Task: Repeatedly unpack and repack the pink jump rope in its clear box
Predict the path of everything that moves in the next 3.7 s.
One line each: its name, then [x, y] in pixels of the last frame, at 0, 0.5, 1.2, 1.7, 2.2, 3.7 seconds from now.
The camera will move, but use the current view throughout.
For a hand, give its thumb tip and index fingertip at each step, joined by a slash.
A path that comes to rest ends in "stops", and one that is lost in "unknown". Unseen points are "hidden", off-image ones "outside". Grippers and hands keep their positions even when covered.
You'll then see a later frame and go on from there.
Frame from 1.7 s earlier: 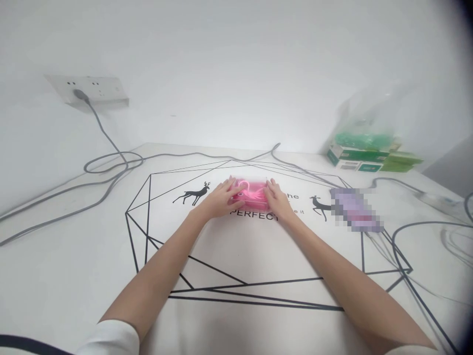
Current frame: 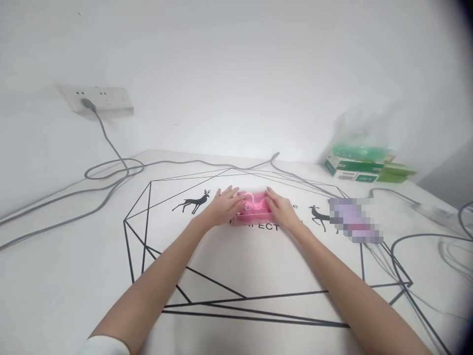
clear box with pink jump rope: [252, 206] [251, 209] [255, 217] [259, 215] stops
left hand: [246, 204]/[250, 198] [245, 205]/[250, 200] [259, 237]/[254, 212] [254, 231]/[253, 210] [253, 230]/[253, 212] [231, 215]/[233, 207]
right hand: [268, 198]/[263, 189] [257, 217]/[255, 199] [264, 217]/[258, 207] [272, 232]/[265, 220] [275, 228]/[268, 215] [285, 222]/[281, 213]

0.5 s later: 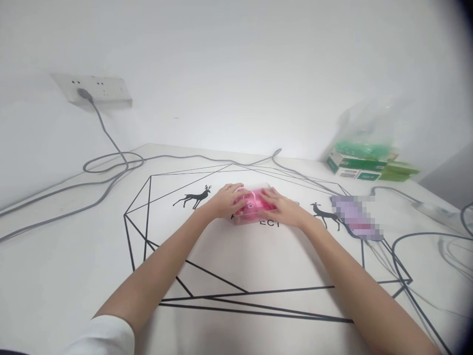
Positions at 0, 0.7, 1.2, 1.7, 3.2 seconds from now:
clear box with pink jump rope: [252, 205] [256, 213] [260, 211] stops
left hand: [246, 200]/[251, 196] [260, 232]/[255, 207] [254, 226]/[254, 206] [254, 225]/[254, 208] [232, 211]/[233, 203]
right hand: [258, 213]/[256, 195] [265, 213]/[259, 203] [273, 227]/[266, 216] [276, 224]/[269, 211] [286, 218]/[282, 209]

